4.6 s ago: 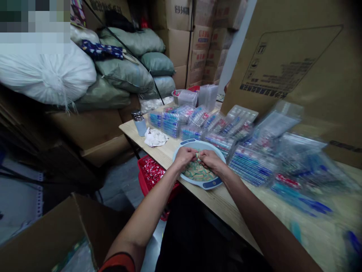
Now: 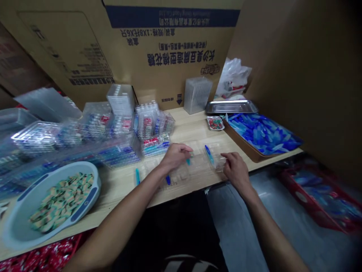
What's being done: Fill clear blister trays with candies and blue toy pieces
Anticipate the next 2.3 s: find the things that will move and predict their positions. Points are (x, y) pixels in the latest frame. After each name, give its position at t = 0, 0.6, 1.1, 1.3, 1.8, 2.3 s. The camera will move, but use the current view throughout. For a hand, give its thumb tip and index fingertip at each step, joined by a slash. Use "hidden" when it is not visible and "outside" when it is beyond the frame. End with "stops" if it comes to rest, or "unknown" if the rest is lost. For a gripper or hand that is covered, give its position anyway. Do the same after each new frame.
left hand: (190, 156)/(193, 152) (199, 159)/(203, 160) unknown

